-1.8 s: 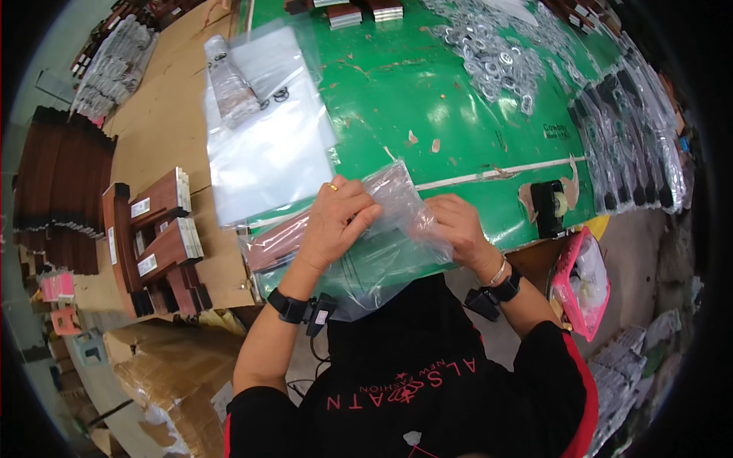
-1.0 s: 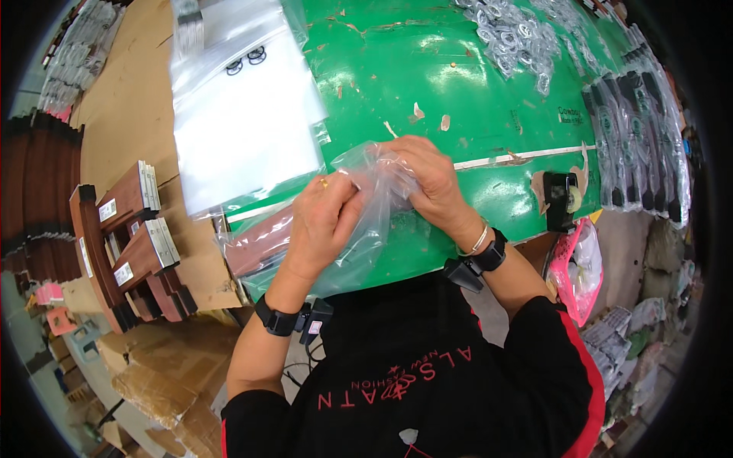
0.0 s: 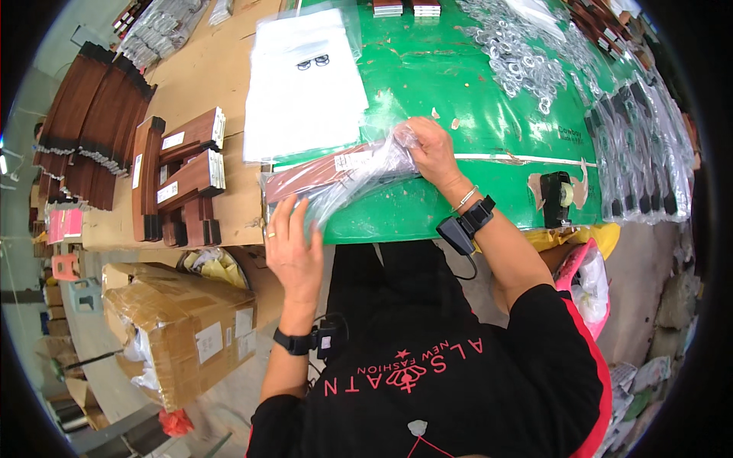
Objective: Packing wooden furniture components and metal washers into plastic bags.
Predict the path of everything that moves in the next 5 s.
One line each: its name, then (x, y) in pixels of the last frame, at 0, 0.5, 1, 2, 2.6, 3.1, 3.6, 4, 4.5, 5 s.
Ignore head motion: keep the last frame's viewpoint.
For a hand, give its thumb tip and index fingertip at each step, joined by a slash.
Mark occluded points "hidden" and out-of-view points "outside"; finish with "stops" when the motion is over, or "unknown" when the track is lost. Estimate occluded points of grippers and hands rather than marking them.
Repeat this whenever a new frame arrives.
wooden slats in clear plastic bag: (340, 175) (334, 170) (338, 178) (351, 165) (359, 157) (356, 147) (348, 161) (358, 171) (359, 175) (357, 178)
left hand: (311, 230)/(306, 198) (246, 176)/(254, 172) (386, 160)/(378, 118) (376, 129)/(368, 137) (389, 121)/(383, 123) (403, 120)/(393, 118) (394, 139)/(388, 136) (397, 153)/(387, 160) (392, 156)/(385, 162) (386, 159)/(410, 142)
right hand: (407, 141)/(400, 132) (403, 138)/(398, 131) (407, 141)/(403, 138) (400, 122)/(404, 126) (410, 113)/(415, 118) (425, 108)/(426, 111) (425, 134)/(420, 129) (426, 160)/(420, 157) (424, 151)/(419, 124) (425, 145)/(423, 117)

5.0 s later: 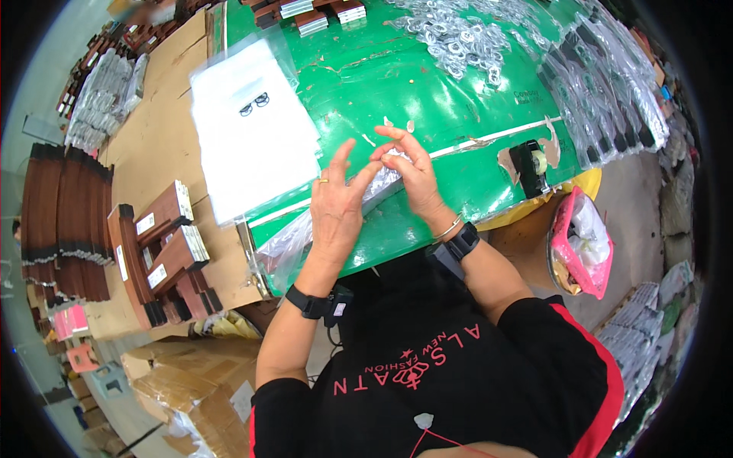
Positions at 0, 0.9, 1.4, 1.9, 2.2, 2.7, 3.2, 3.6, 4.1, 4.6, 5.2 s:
wooden slats in clear plastic bag: (330, 212) (385, 201) (494, 172) (494, 187) (493, 189) (411, 201) (405, 210) (405, 210) (404, 201) (397, 192) (380, 201)
strip of clear tape: hidden hidden hidden (531, 192) (519, 191) (485, 178) (463, 180) (468, 177) hidden hidden hidden
left hand: (352, 185)/(371, 162) (403, 201)/(413, 169) (508, 180)/(526, 153) (502, 197)/(527, 177) (500, 200)/(527, 180) (433, 195)/(461, 180) (437, 207)/(465, 191) (439, 201)/(462, 183) (432, 198)/(454, 173) (429, 191)/(437, 162) (428, 183)/(410, 141)
right hand: (386, 158)/(377, 130) (528, 182)/(547, 166) (527, 169)/(537, 163) (535, 207)/(532, 199) (522, 197)/(518, 197) (496, 180)/(490, 182) (467, 181)/(471, 186) (472, 183)/(478, 177) (467, 176)/(466, 161) (456, 170)/(454, 148) (429, 161)/(417, 132)

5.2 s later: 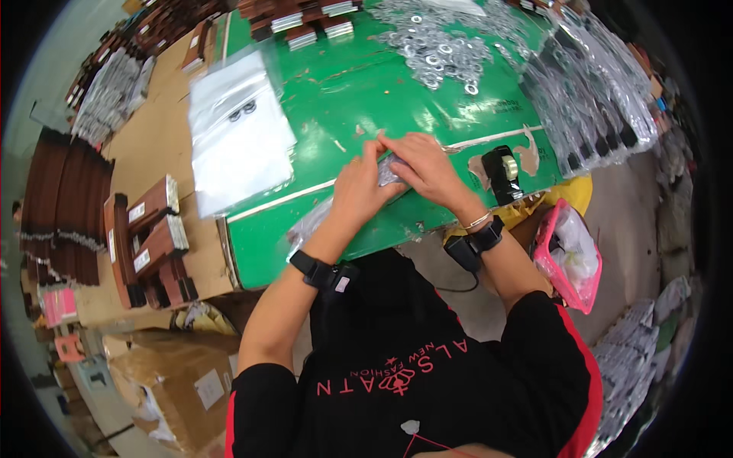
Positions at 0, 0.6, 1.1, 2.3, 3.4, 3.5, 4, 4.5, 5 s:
wooden slats in clear plastic bag: (349, 204) (354, 207) (345, 204) (354, 197) (483, 150) (488, 153) (503, 153) (503, 165) (507, 176)
left hand: (398, 189)/(382, 149) (320, 236)/(301, 208) (282, 214)/(292, 211) (280, 231)/(280, 215) (445, 213)/(449, 199) (454, 211)/(457, 198) (478, 197)/(475, 187) (472, 211)/(467, 195) (471, 225)/(466, 203)
right hand: (398, 167)/(386, 139) (393, 165)/(391, 159) (393, 172)/(395, 163) (405, 193)/(383, 181) (505, 198)/(523, 181) (499, 202)/(519, 183) (504, 184)/(518, 176) (513, 216)/(512, 210) (503, 204)/(499, 206)

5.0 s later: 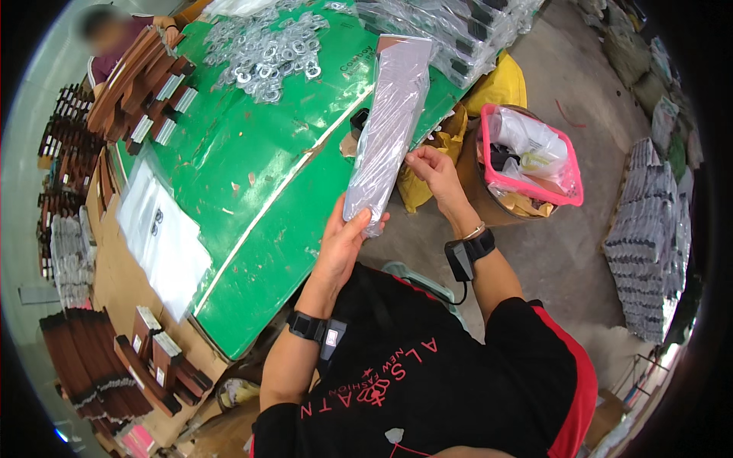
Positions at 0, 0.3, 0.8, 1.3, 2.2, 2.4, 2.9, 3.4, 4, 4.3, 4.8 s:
wooden slats in clear plastic bag: (387, 132) (377, 128) (301, 157) (256, 182) (234, 210) (225, 222) (244, 241) (238, 243) stops
strip of clear tape: (404, 157) (403, 149) (303, 252) (274, 264) hidden hidden hidden hidden hidden hidden hidden
left hand: (369, 210)/(362, 185) (364, 203)/(360, 178) (315, 240)/(296, 217) (294, 255)/(262, 241) (270, 289)/(249, 261) (270, 292)/(245, 267) (257, 302)/(246, 280) (224, 293)/(184, 283) (369, 183)/(356, 127) (364, 180)/(365, 128) (385, 178)/(410, 145)
right hand: (406, 157)/(406, 161) (404, 153)/(406, 157) (306, 253)/(315, 249) (274, 264)/(294, 248) (275, 276)/(274, 254) (253, 313)/(239, 296) (363, 155)/(361, 141) (398, 159)/(408, 119) (397, 138)/(405, 124) (429, 164)/(426, 158) (416, 161)/(414, 164)

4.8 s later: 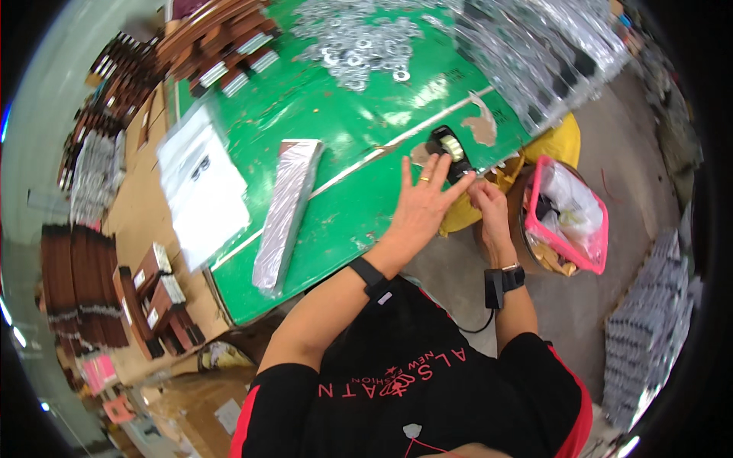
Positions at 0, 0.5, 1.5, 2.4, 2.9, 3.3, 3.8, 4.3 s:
wooden slats in clear plastic bag: (286, 213) (286, 213) (290, 214) (289, 199) (257, 207) (261, 208) (332, 128) (449, 87)
strip of clear tape: (472, 180) (407, 222) (305, 189) (295, 188) hidden hidden hidden hidden
left hand: (440, 195)/(472, 171) (313, 215)/(266, 183) (308, 210)/(293, 181) (285, 198)/(276, 178) (246, 197)/(222, 182) (269, 214)/(245, 177) (325, 176)/(318, 128) (490, 122)/(468, 83)
right hand: (469, 188)/(466, 190) (414, 219)/(416, 222) (304, 192)/(316, 189) (295, 194)/(302, 174) (278, 201)/(279, 192) (293, 203)/(278, 173) (427, 204)/(429, 105) (494, 233)/(445, 174)

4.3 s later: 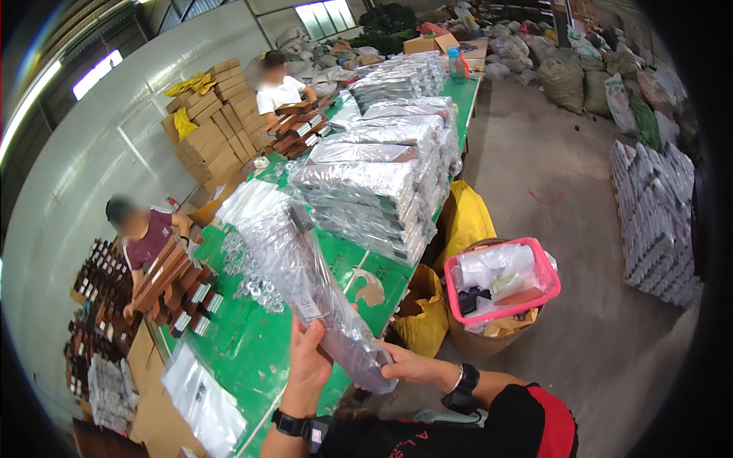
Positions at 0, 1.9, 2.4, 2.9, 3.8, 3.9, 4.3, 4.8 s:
wooden slats in clear plastic bag: (315, 292) (374, 106) hidden hidden hidden hidden hidden hidden
empty clear plastic bag: hidden hidden hidden hidden outside outside (249, 449) (278, 423)
left hand: (318, 322)/(315, 290) (255, 444)/(249, 434) outside unknown
right hand: (383, 372)/(349, 346) (405, 109)/(408, 103) (312, 396)/(299, 395) outside outside outside (248, 447)/(245, 453) (289, 404)/(285, 407)

